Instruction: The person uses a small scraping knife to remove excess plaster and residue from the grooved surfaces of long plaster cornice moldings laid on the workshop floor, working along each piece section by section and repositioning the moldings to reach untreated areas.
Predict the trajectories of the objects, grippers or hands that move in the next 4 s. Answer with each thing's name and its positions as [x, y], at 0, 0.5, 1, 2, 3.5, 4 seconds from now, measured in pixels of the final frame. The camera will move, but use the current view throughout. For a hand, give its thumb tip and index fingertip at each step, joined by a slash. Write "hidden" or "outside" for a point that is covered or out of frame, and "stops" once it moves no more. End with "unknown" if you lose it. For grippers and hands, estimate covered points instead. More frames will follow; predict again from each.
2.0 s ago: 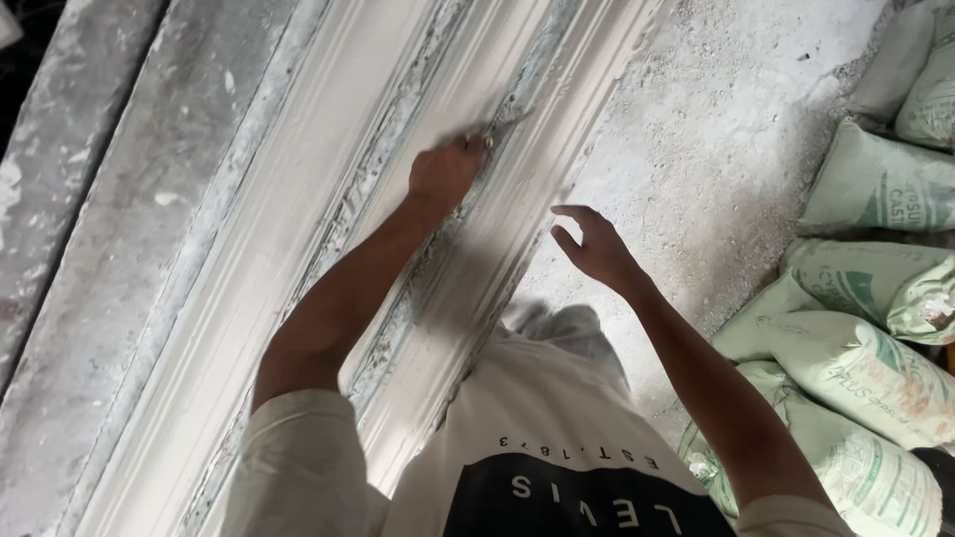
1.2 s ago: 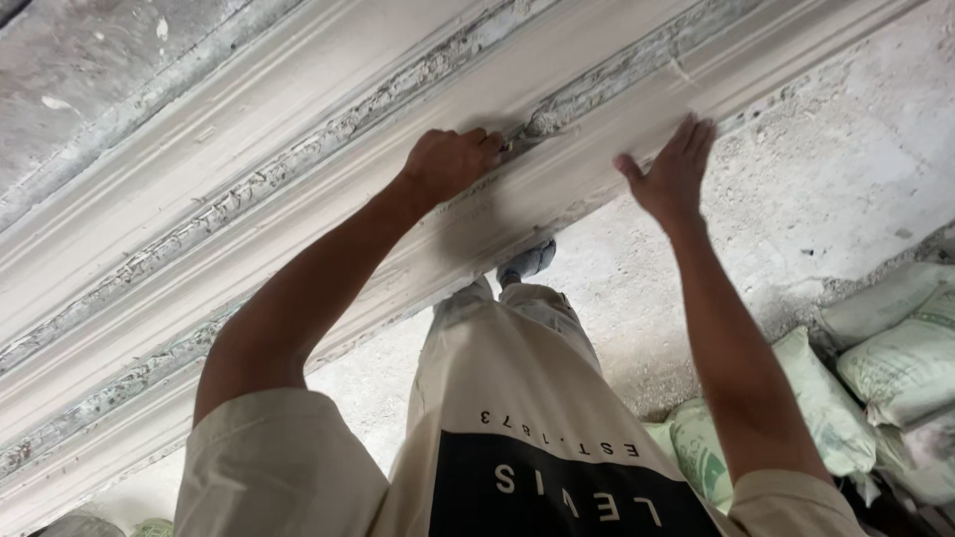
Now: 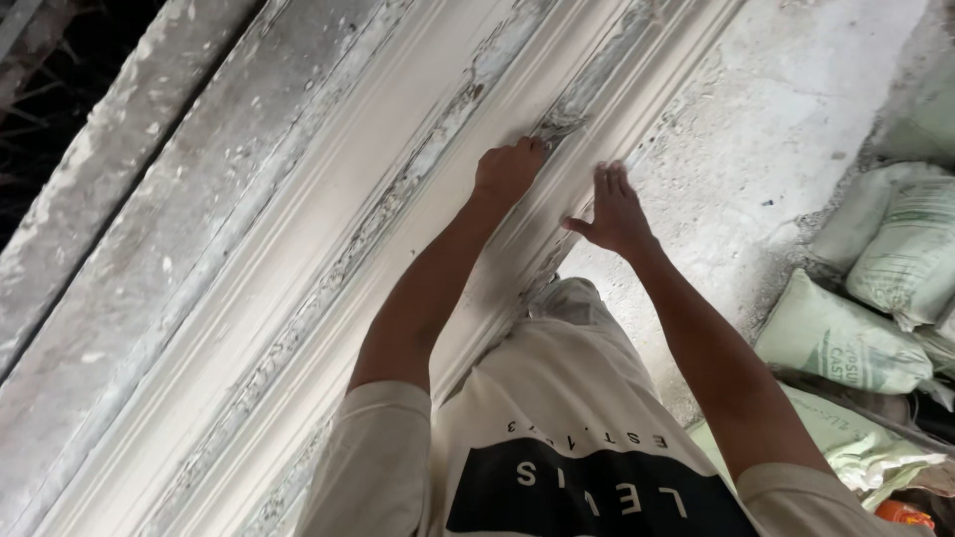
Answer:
small metal scraping knife: [549, 136] [515, 177] [630, 15] [541, 261] outside outside
left hand: [535, 156]/[536, 146] [497, 198]/[499, 178] [619, 22]/[617, 17] [570, 278]/[535, 275] outside outside
right hand: [546, 222]/[594, 147] [637, 162]/[650, 121] [675, 40]/outside [562, 138]/[549, 126] outside outside

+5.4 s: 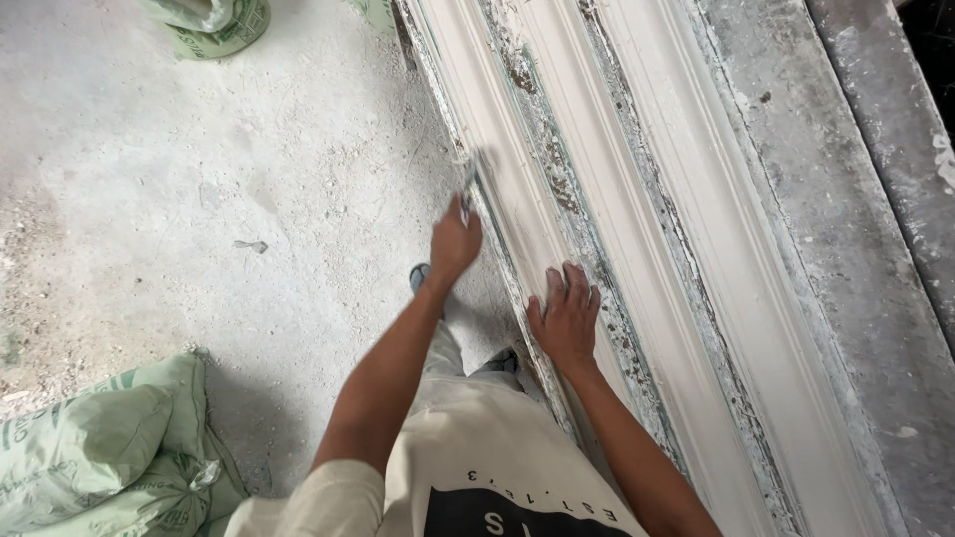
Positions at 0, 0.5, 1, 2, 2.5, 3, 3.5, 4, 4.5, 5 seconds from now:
small metal scraping knife: [469, 188] [450, 126] [435, 80] [429, 69] [389, 5] [440, 251] [503, 294] [503, 297] [592, 511] [563, 433]
left hand: [476, 207]/[457, 186] [458, 158]/[439, 138] [444, 130]/[424, 103] [425, 83]/[410, 57] [408, 12]/outside [407, 272]/[422, 253] [470, 278]/[487, 290] [471, 281]/[489, 295] [565, 503]/[571, 503] [538, 428]/[551, 431]
right hand: [534, 299]/[554, 270] [505, 186]/[516, 159] [505, 177]/[518, 148] [505, 182]/[518, 154] [498, 170]/[513, 143] [522, 428]/[532, 416] [504, 421]/[527, 420] [448, 480]/[464, 487] [499, 515]/[516, 518] outside

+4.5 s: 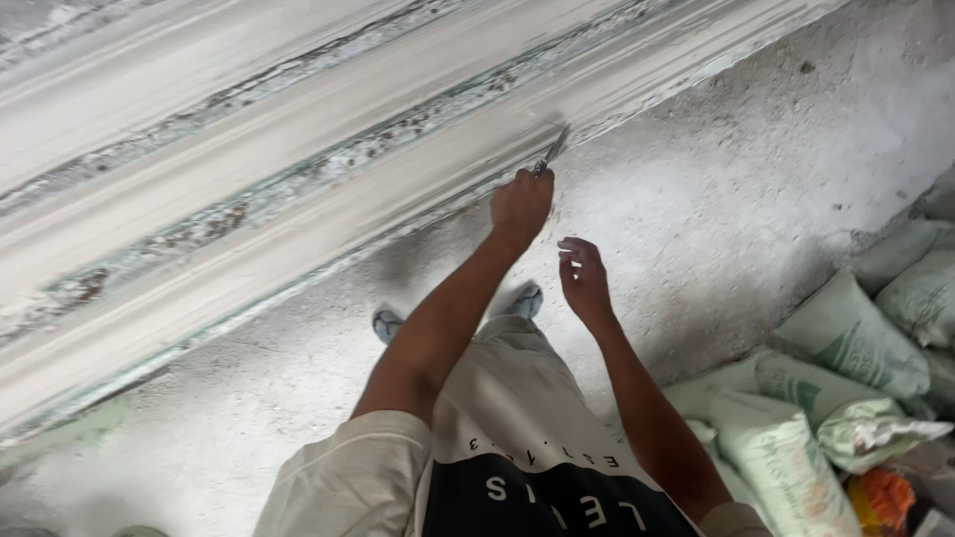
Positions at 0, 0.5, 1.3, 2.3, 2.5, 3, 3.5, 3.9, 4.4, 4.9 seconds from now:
small metal scraping knife: [546, 157] [478, 191] [631, 117] [701, 74] [670, 89] [757, 53] [743, 57] [733, 54] [726, 61] [770, 41]
left hand: [542, 184]/[543, 178] [475, 218]/[480, 203] [627, 144]/[625, 137] [693, 103]/[695, 91] [675, 111]/[672, 100] [740, 84]/[745, 75] [735, 84]/[735, 75] [729, 84]/[728, 73] [739, 80]/[736, 71] [763, 72]/[758, 65]
right hand: [556, 250]/[557, 234] [705, 240]/[703, 225] [729, 188]/[726, 178] [840, 66]/[827, 64] [840, 65]/[828, 63] [881, 77]/[869, 73] [880, 52]/[867, 49] outside outside outside

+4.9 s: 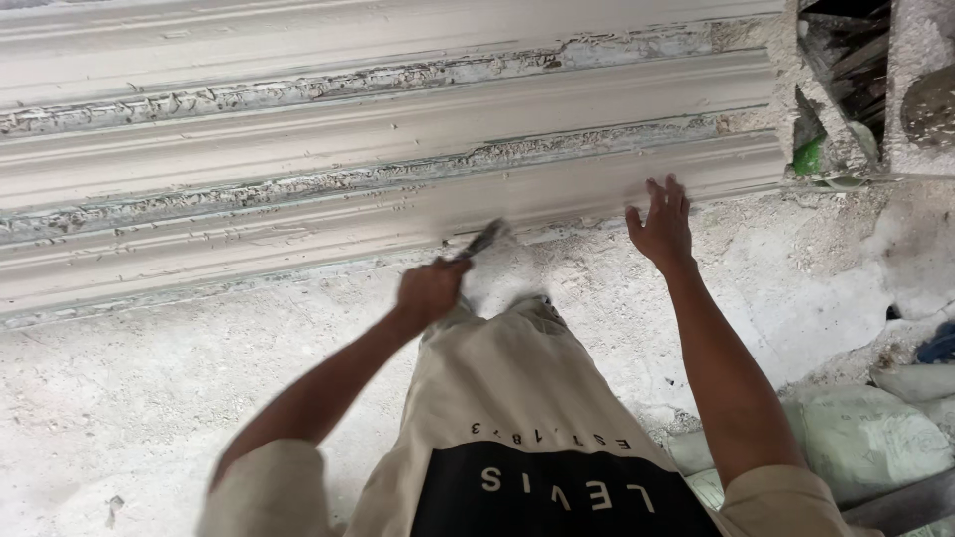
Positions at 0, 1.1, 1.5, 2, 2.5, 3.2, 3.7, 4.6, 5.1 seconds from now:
small metal scraping knife: [472, 248] [571, 229] [567, 224] [568, 218] [582, 219] [623, 214] [623, 211] [740, 193] [737, 195]
left hand: [448, 278]/[457, 266] [542, 257]/[553, 246] [547, 245]/[558, 235] [546, 246]/[553, 234] [565, 245]/[570, 236] [596, 239]/[603, 227] [624, 235]/[631, 226] [713, 217]/[714, 213] [736, 216]/[742, 209]
right hand: [621, 200]/[647, 161] [647, 216]/[648, 167] [647, 210]/[648, 169] [741, 198]/[788, 162] [740, 199]/[767, 170] [746, 196]/[770, 168] [748, 195]/[772, 164] [769, 188]/[786, 159] [759, 217]/[761, 196]

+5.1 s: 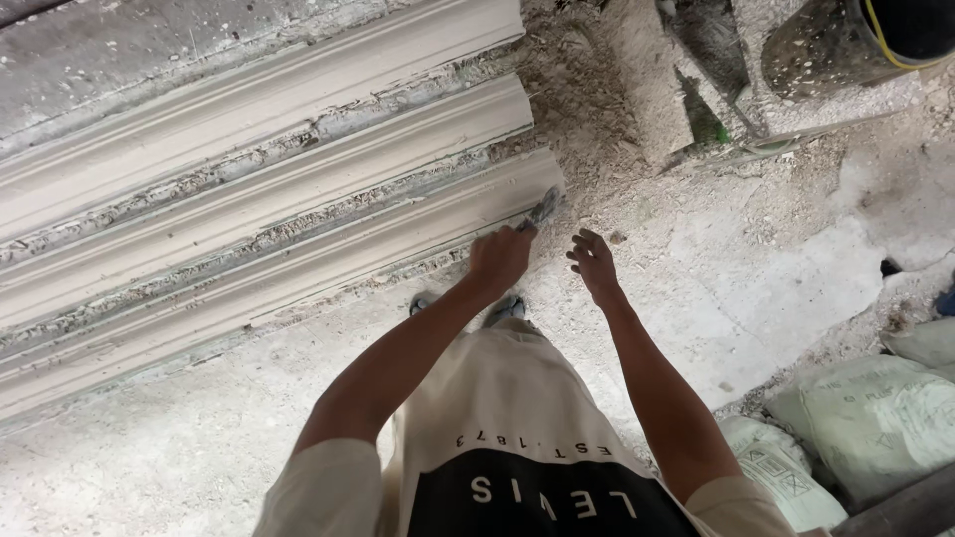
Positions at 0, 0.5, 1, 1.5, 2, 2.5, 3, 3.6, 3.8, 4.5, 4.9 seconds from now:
small metal scraping knife: [536, 215] [410, 317] [352, 350] [202, 471] [72, 533] outside outside outside outside outside outside
left hand: [537, 236]/[548, 226] [422, 315]/[409, 296] [360, 360]/[349, 342] [216, 482]/[206, 469] outside/[72, 526] outside outside outside outside outside outside
right hand: [566, 231]/[571, 207] [534, 279]/[532, 275] [455, 295]/[456, 283] [257, 424]/[260, 406] [72, 517]/[70, 498] outside outside outside outside outside outside

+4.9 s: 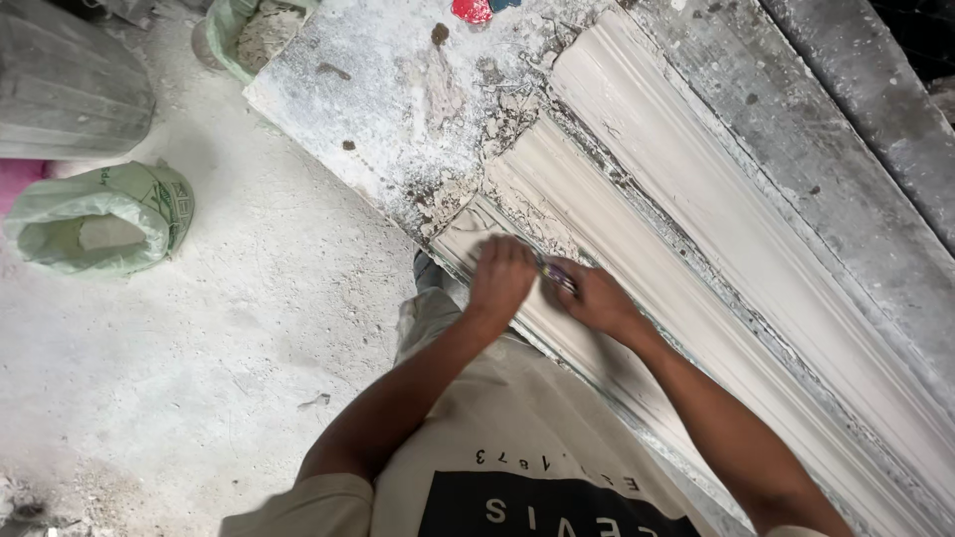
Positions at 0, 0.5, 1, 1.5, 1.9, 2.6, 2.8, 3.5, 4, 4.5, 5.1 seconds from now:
small metal scraping knife: [545, 268] [555, 225] [512, 269] [542, 287] [574, 314] [643, 369] [663, 381] [731, 444] [780, 491] outside outside
left hand: [504, 247]/[507, 237] [521, 252]/[507, 217] [484, 264]/[497, 253] [514, 262]/[533, 267] [555, 290]/[570, 295] [624, 349]/[638, 350] [650, 367]/[663, 365] [715, 426]/[726, 427] [765, 475]/[773, 472] [828, 532]/[833, 530] outside
right hand: [555, 289]/[541, 255] [540, 269]/[559, 233] [628, 412]/[691, 441] [633, 422]/[684, 462] [625, 415]/[677, 459] [616, 400]/[668, 444] [631, 442]/[660, 444] [717, 478]/[759, 515] [707, 481]/[745, 504] outside outside

